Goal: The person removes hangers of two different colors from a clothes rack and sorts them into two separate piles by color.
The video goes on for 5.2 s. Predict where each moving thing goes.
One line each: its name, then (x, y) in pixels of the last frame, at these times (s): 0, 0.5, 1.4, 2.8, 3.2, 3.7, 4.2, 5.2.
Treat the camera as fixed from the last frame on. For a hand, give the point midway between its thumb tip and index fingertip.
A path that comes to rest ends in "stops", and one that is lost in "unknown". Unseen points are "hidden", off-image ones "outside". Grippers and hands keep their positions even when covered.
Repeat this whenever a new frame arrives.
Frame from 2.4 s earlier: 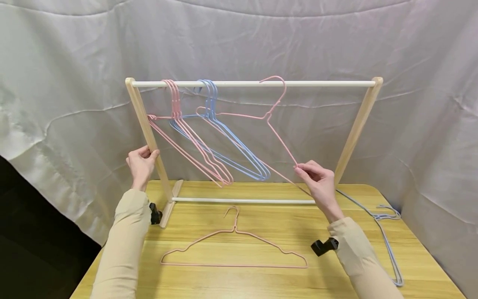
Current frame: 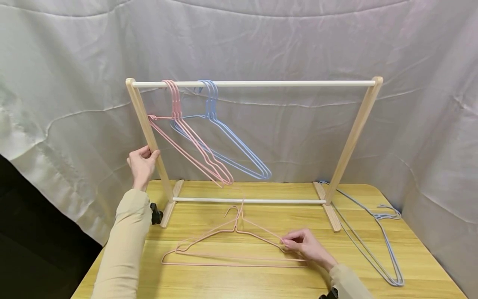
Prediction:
right hand: (284, 242) (281, 247) (277, 253) (270, 170) (255, 159) (255, 158) (256, 157) (264, 158)

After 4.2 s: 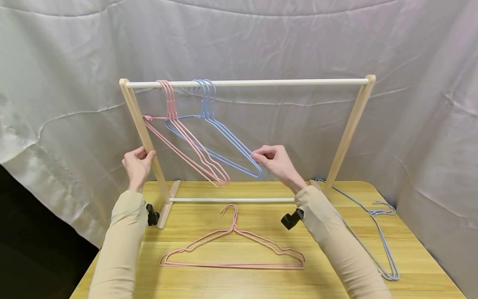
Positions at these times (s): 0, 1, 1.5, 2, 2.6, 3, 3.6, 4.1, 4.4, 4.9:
blue wire hanger: (217, 135) (221, 132) (230, 127) (243, 133) (268, 144) (300, 146) (348, 158) (376, 164) (389, 169) (406, 176)
right hand: (252, 157) (260, 157) (267, 162) (282, 166) (308, 173) (332, 185) (364, 203) (385, 213) (392, 217) (402, 224)

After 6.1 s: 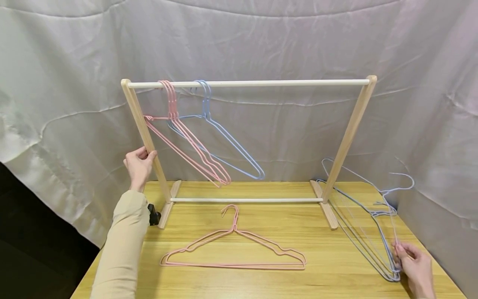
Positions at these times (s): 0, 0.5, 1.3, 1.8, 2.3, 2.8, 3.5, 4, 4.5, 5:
blue wire hanger: (373, 203) (370, 211) (365, 219) stops
blue wire hanger: (212, 136) (212, 136) (212, 136) (212, 136) (212, 136) (211, 136) (217, 135) (225, 134) (229, 133) (234, 130)
right hand: (395, 244) (393, 247) (390, 245) (346, 197) (262, 165) (250, 164) (257, 164) (263, 166) (266, 167) (269, 168)

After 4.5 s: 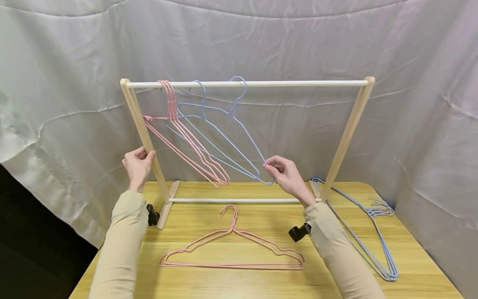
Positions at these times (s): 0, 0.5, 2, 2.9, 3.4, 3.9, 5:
blue wire hanger: (229, 133) (233, 130) (276, 140) (329, 153) (358, 159) (387, 166) (382, 186)
right hand: (265, 167) (268, 168) (302, 185) (341, 205) (359, 211) (377, 220) (386, 236)

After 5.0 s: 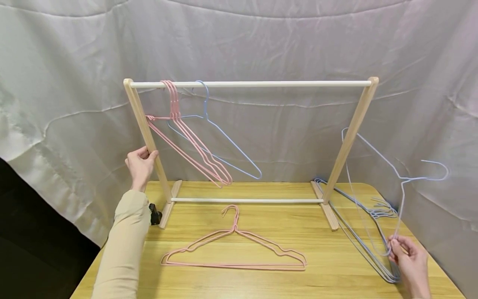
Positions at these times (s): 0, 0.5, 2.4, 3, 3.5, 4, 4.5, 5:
blue wire hanger: (385, 187) (375, 201) (367, 220) stops

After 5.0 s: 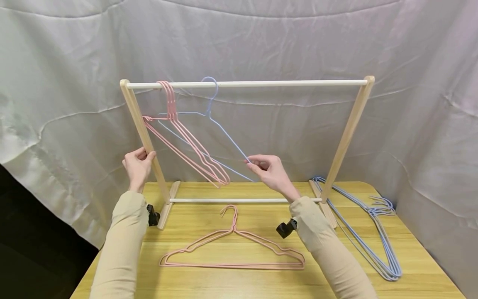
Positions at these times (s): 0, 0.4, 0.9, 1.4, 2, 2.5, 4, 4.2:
blue wire hanger: (208, 134) (217, 132) (234, 132) (247, 130) (259, 127) (292, 136) (375, 162) (384, 162)
right hand: (247, 163) (254, 165) (269, 171) (279, 172) (289, 174) (314, 186) (377, 218) (380, 220)

